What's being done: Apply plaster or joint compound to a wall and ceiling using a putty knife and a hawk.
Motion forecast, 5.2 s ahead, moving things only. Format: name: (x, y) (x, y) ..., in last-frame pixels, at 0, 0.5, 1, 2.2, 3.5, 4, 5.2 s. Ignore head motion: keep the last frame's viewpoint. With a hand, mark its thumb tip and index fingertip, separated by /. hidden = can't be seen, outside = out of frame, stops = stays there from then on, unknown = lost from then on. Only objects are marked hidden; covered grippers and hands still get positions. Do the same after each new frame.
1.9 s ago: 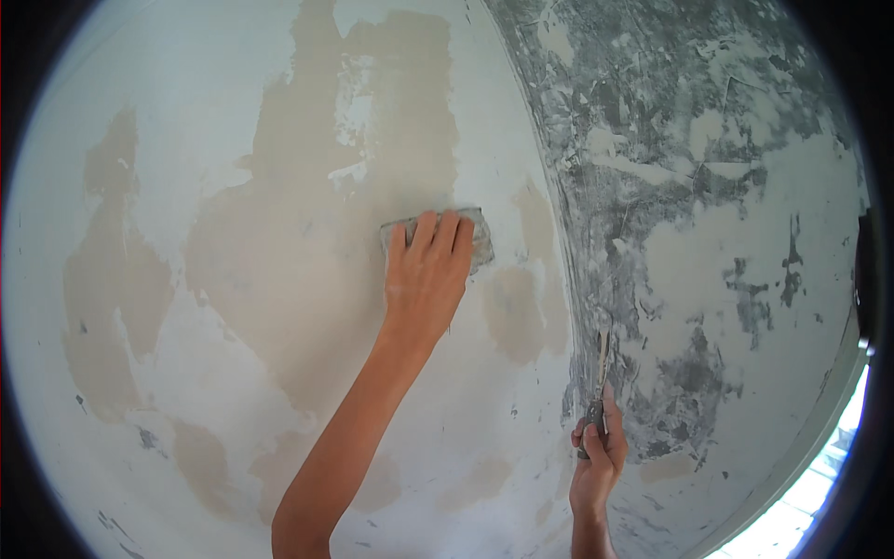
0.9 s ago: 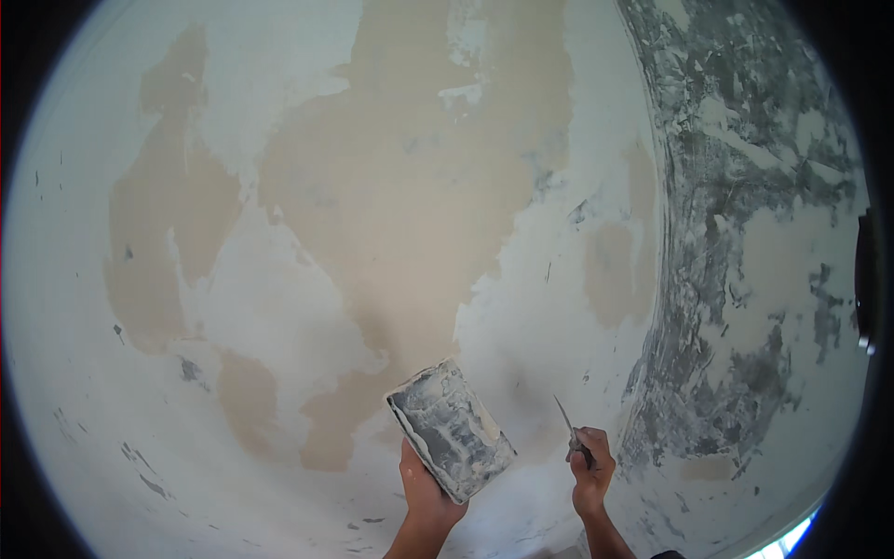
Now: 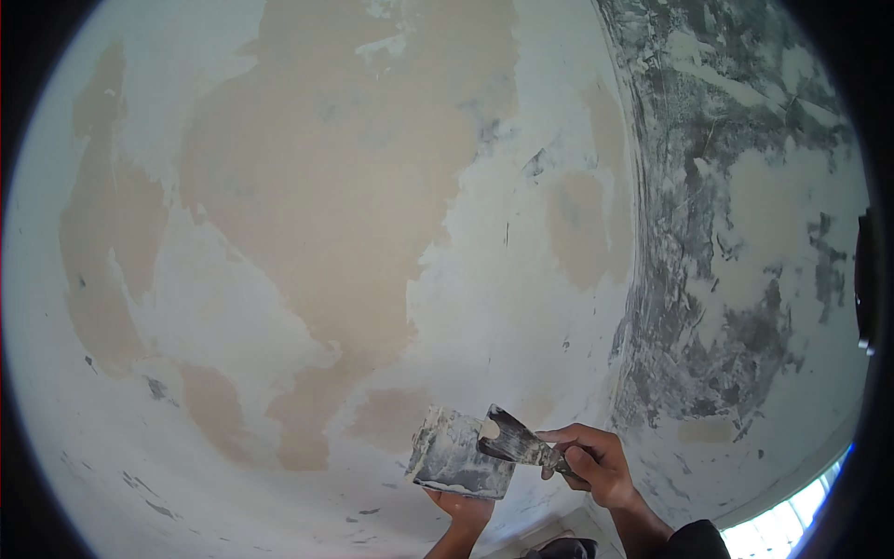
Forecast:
rectangular metal plaster hawk: (461, 454) (453, 526) (446, 526) (449, 510) (451, 505) (466, 478) (418, 500)
dark-handled putty knife: (532, 447) (546, 409) (605, 276) (562, 224) (568, 351) (481, 454) (504, 498)
left hand: (425, 465)/(438, 434) (422, 525)/(426, 505) (426, 539)/(426, 514) (432, 525)/(432, 506) (416, 505)/(434, 489) (448, 488)/(470, 467) (396, 513)/(409, 482)
right hand: (571, 446)/(541, 435) (567, 423)/(549, 413) (603, 305)/(602, 282) (556, 261)/(565, 234) (590, 378)/(572, 349) (511, 463)/(494, 455) (541, 490)/(518, 489)

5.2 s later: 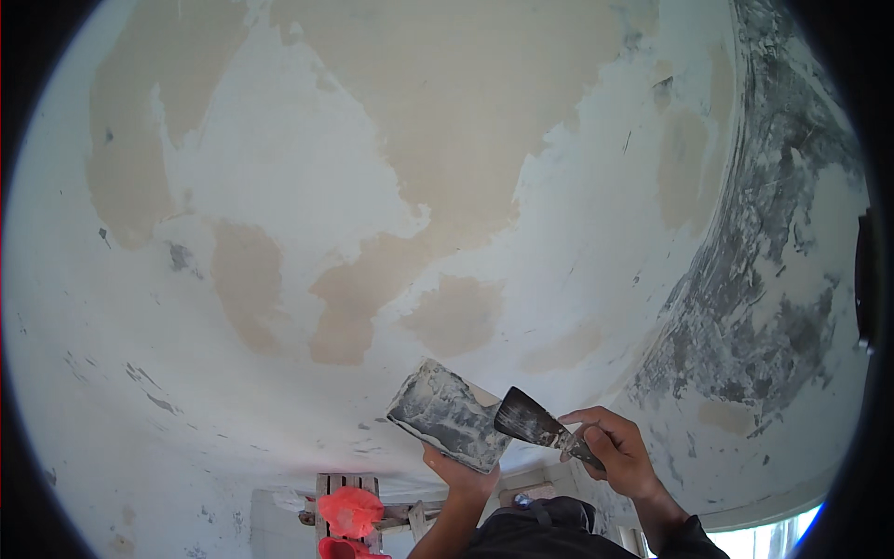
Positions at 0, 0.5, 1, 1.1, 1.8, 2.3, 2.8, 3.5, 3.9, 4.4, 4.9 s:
rectangular metal plaster hawk: (450, 416) (479, 440) (474, 457) (477, 456) (460, 456) (448, 457) (444, 461) (447, 455) (431, 455) (443, 446) (428, 436)
dark-handled putty knife: (549, 430) (519, 410) (466, 297) (461, 298) (463, 275) (494, 252) (510, 264) (491, 299) (511, 313) (486, 428) (532, 429)
left hand: (424, 428)/(444, 396) (460, 445)/(460, 424) (459, 461)/(457, 438) (461, 460)/(459, 436) (446, 462)/(441, 439) (431, 463)/(426, 441) (418, 466)/(422, 445) (428, 465)/(420, 444) (401, 461)/(414, 436) (463, 456)/(452, 437) (403, 449)/(423, 422)
right hand: (590, 428)/(564, 422) (561, 406)/(532, 401) (528, 313)/(490, 293) (527, 304)/(478, 296) (533, 275)/(480, 273) (551, 266)/(500, 260) (563, 279)/(518, 270) (551, 313)/(509, 301) (562, 331)/(525, 321) (509, 438)/(495, 421) (565, 439)/(547, 422)

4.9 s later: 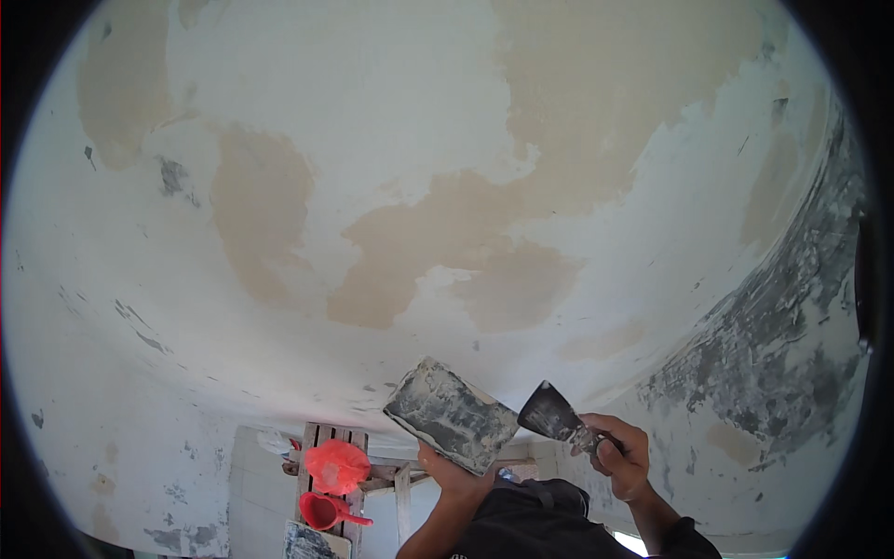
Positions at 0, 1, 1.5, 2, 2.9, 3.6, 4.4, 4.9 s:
rectangular metal plaster hawk: (451, 415) (470, 440) (467, 438) (464, 436) (453, 439) (454, 443) (469, 444) (443, 435)
dark-handled putty knife: (570, 425) (567, 295) (548, 286) (585, 287) (588, 326) (527, 327) (510, 429) (558, 428)
left hand: (422, 427)/(447, 397) (436, 446)/(441, 418) (428, 444)/(438, 418) (424, 440)/(437, 413) (418, 444)/(431, 416) (421, 450)/(428, 424) (448, 448)/(471, 429) (416, 447)/(435, 419)
right hand: (604, 441)/(586, 419) (614, 324)/(595, 301) (612, 319)/(585, 296) (630, 322)/(608, 302) (608, 349)/(599, 335) (565, 358)/(541, 343) (529, 443)/(520, 423) (585, 441)/(568, 422)

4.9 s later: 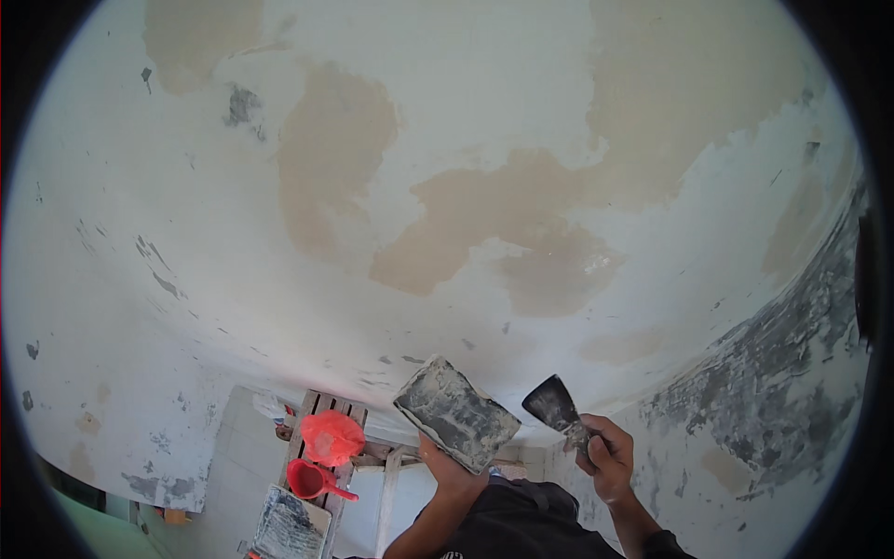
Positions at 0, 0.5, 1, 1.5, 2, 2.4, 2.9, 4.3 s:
rectangular metal plaster hawk: (455, 414) (481, 427) (460, 423) (463, 419) (456, 417) (459, 411) (472, 415) (451, 414)
dark-handled putty knife: (568, 422) (539, 418) (558, 309) (543, 294) (574, 319) (565, 312) (562, 387) (599, 280)
left hand: (427, 421)/(450, 396) (456, 428)/(458, 395) (430, 425)/(435, 401) (435, 422)/(440, 397) (419, 420)/(430, 395) (424, 409)/(441, 389) (441, 412)/(459, 392) (424, 412)/(445, 391)
right hand: (594, 438)/(578, 419) (577, 426)/(547, 418) (597, 336)/(578, 318) (584, 332)/(564, 310) (597, 351)/(584, 335) (587, 342)/(578, 326) (563, 413)/(573, 394) (620, 326)/(621, 306)

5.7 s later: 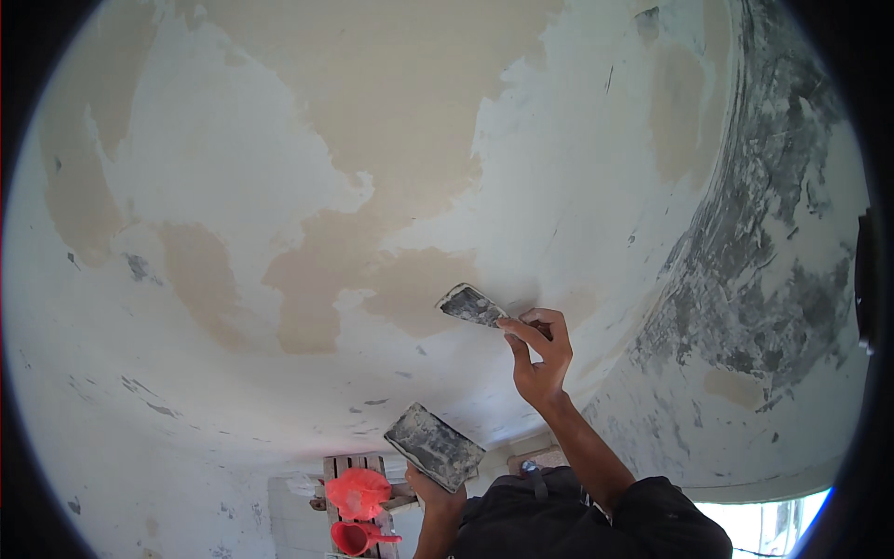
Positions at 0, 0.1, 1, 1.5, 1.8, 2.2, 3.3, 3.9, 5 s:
rectangular metal plaster hawk: (434, 447) (426, 451) (431, 452) (438, 451) (445, 452) (445, 458) (429, 471) (426, 528) outside
dark-handled putty knife: (489, 313) (507, 330) (516, 417) (489, 433) (507, 377) (509, 303) (541, 366) (453, 428) (376, 481)
left hand: (407, 452)/(423, 429) (399, 457)/(413, 432) (394, 459)/(417, 431) (414, 458)/(419, 435) (410, 460)/(423, 435) (409, 464)/(422, 439) (416, 478)/(408, 458) (425, 538)/(404, 529) outside
right hand: (516, 335)/(505, 325) (524, 355)/(521, 342) (535, 427)/(527, 415) (525, 433)/(503, 430) (541, 393)/(522, 381) (540, 321)/(528, 312) (548, 381)/(552, 369) (469, 432)/(463, 423) (388, 479)/(394, 480)

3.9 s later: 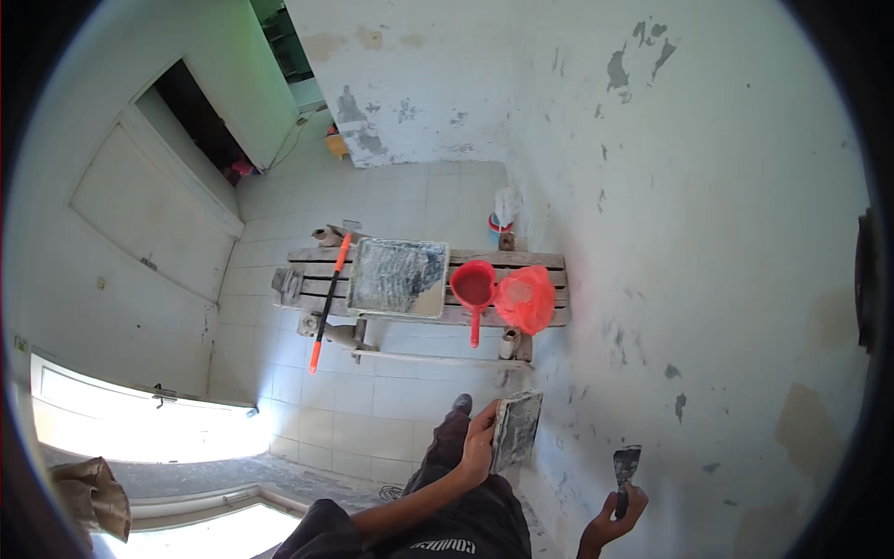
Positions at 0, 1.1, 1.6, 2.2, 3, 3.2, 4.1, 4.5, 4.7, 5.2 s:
rectangular metal plaster hawk: (515, 430) (383, 453) (417, 440) (413, 375) (420, 339) (415, 351) (424, 341) (417, 344) (415, 328) (413, 305)
dark-handled putty knife: (624, 477) (596, 398) (441, 268) (435, 265) (432, 291) (428, 296) (428, 289) (432, 287) (436, 279) (425, 290)
left hand: (503, 428)/(515, 401) (366, 457)/(370, 441) (399, 441)/(410, 430) (397, 372)/(408, 357) (407, 337)/(412, 322) (403, 350)/(407, 334) (409, 340)/(415, 325) (405, 348)/(410, 337) (404, 330)/(406, 320) (414, 308)/(416, 297)
right hand: (616, 493)/(627, 487) (600, 418)/(592, 417) (458, 264)/(451, 260) (440, 254)/(435, 253) (439, 285)/(436, 285) (444, 302)/(440, 301) (433, 284)/(428, 286) (437, 276)/(433, 277) (443, 268)/(439, 268) (439, 287)/(434, 281)

